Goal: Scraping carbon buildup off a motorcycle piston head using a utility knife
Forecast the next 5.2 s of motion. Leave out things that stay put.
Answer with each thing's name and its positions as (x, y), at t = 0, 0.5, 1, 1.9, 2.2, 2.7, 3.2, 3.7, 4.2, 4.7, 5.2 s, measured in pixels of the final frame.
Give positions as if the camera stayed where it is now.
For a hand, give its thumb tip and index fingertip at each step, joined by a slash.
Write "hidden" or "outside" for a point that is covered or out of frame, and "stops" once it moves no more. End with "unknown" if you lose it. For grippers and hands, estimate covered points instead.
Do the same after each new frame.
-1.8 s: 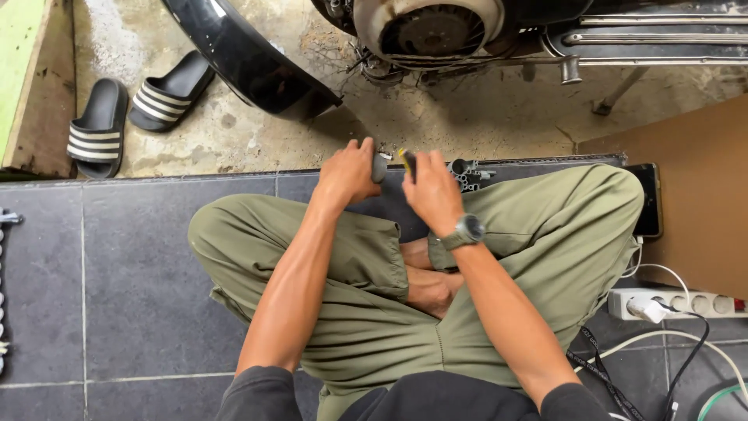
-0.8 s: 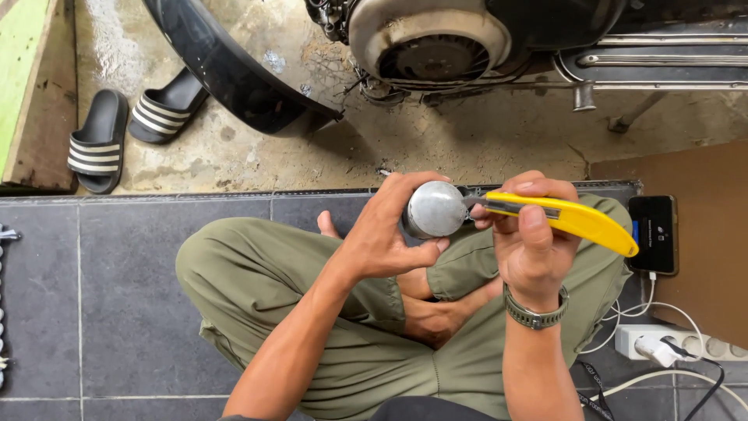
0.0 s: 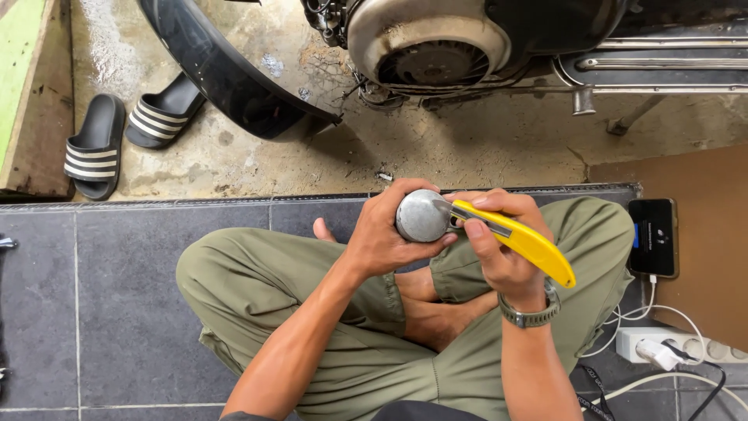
gray metal piston: (423, 216) (371, 189) (379, 220) outside outside outside outside outside outside outside outside
yellow utility knife: (514, 236) (464, 219) (491, 217) outside (651, 15) outside outside outside outside (714, 2) (664, 20)
small gray carburetor part: (461, 219) (452, 223) (460, 202) (722, 30) (708, 17) (689, 1) (700, 0) outside stops
left hand: (451, 240)/(436, 190) (416, 199)/(380, 160) (441, 234)/(400, 178) outside outside outside outside outside outside (550, 2)/outside (538, 10)/outside
right hand: (469, 220)/(477, 204) (456, 236)/(459, 203) (465, 228)/(481, 193) (705, 71)/outside (645, 25)/outside (674, 5)/outside outside outside outside outside (574, 18)/outside

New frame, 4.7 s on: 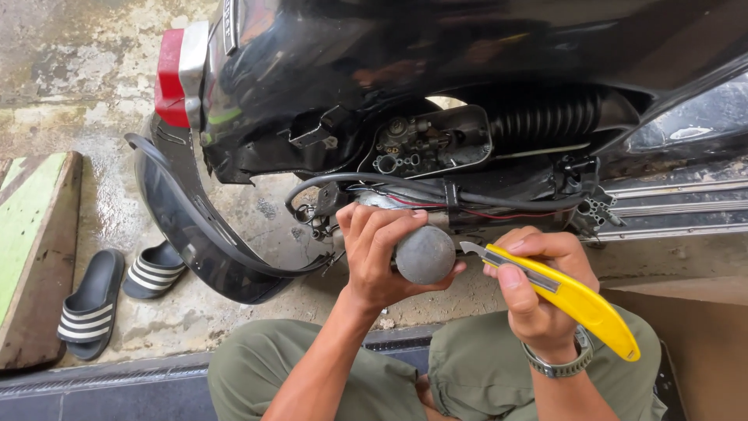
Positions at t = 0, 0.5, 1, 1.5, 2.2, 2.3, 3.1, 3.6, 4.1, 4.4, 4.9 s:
yellow utility knife: (559, 292) (526, 311) (513, 318) (512, 316) (517, 309) (519, 307) (516, 309) (514, 309) (513, 311) (515, 308) (521, 305)
right hand: (506, 271)/(520, 250) (474, 287)/(494, 271) (464, 286)/(487, 273) (465, 279)/(493, 270) (470, 278)/(492, 265) (469, 276)/(493, 263) (470, 277)/(493, 262) (466, 278)/(491, 265) (464, 279)/(490, 264) (468, 276)/(493, 262) (471, 277)/(492, 260)

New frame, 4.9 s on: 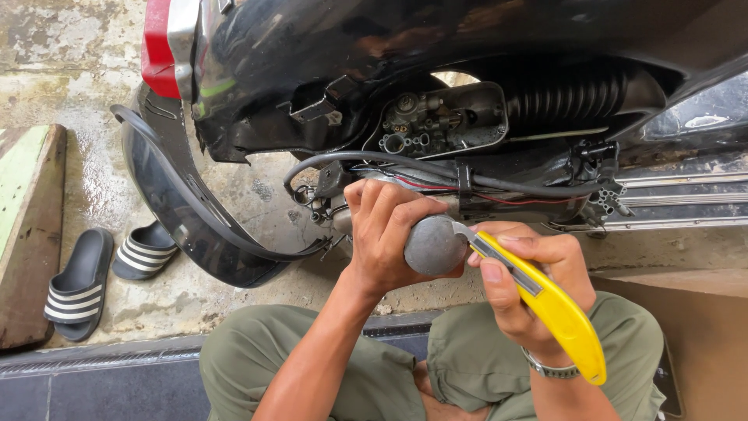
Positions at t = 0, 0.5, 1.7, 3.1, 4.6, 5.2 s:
yellow utility knife: (542, 299) (533, 301) (522, 306) (522, 309) (525, 316) (521, 322)
left hand: (464, 234)/(444, 203) (471, 244)/(444, 202) (469, 243)/(441, 200) (473, 248)/(442, 202) (475, 247)/(443, 199) (470, 236)/(446, 201)
right hand: (486, 267)/(512, 249) (479, 268)/(510, 250) (466, 273)/(497, 258) (470, 278)/(492, 263) (468, 286)/(483, 261) (463, 274)/(485, 259)

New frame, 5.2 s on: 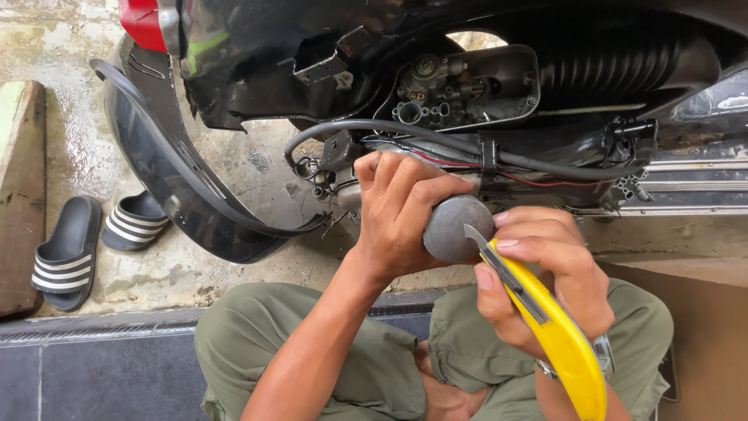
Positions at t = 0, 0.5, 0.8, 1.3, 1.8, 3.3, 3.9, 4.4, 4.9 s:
yellow utility knife: (549, 322) (555, 324) (564, 317) (596, 302) (609, 305) (608, 302) (608, 296) stops
left hand: (492, 221)/(469, 181) (494, 227)/(471, 183) (496, 227)/(469, 184) (502, 230)/(472, 184) (497, 238)/(461, 195) (493, 241)/(474, 194) (499, 229)/(479, 198) stops
right hand: (483, 263)/(512, 249) (489, 273)/(511, 242) (495, 266)/(530, 237) (511, 259)/(532, 233) (521, 256)/(550, 229) (506, 254)/(530, 237) (503, 254)/(533, 236) (503, 248)/(524, 238) (501, 247)/(522, 237)

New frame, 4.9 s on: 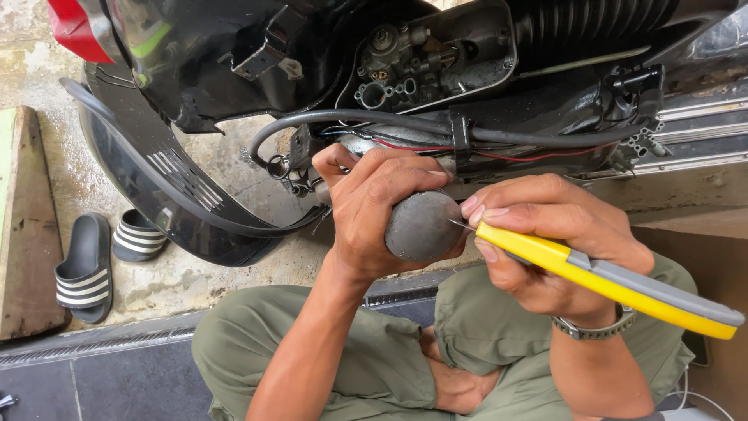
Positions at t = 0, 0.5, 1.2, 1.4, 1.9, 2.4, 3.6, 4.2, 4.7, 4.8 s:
yellow utility knife: (598, 275) (600, 271) (597, 260) (597, 253) (602, 253) (605, 253) (602, 276) (603, 271) stops
right hand: (477, 231)/(496, 219) (479, 235)/(495, 217) (476, 231)/(494, 210) (479, 228)/(497, 210) (474, 234)/(491, 210) (477, 241)/(493, 216) (474, 245)/(501, 228) (476, 244)/(502, 227) (474, 246)/(499, 230) (473, 237)/(497, 223)

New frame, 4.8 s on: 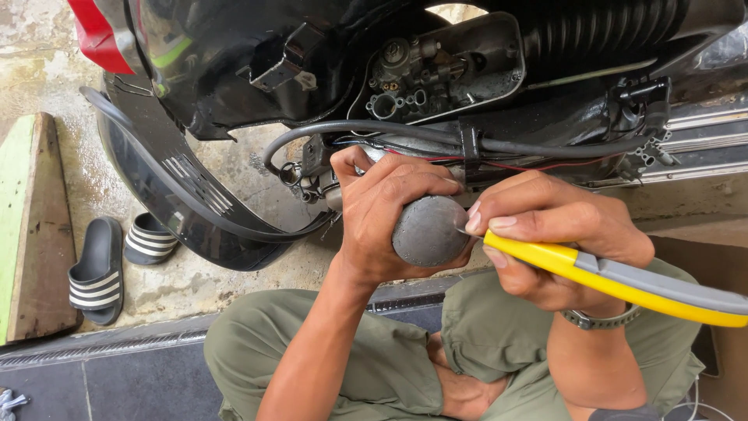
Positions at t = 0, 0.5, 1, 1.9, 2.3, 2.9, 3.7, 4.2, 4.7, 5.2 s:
yellow utility knife: (609, 275) (609, 273) (611, 270) (606, 262) (610, 265) (609, 260) stops
right hand: (483, 243)/(508, 229) (483, 242)/(509, 229) (483, 250)/(513, 232) (486, 237)/(511, 217) (486, 246)/(509, 223) (485, 240)/(506, 216) (486, 245)/(508, 219) (485, 237)/(505, 213) stops

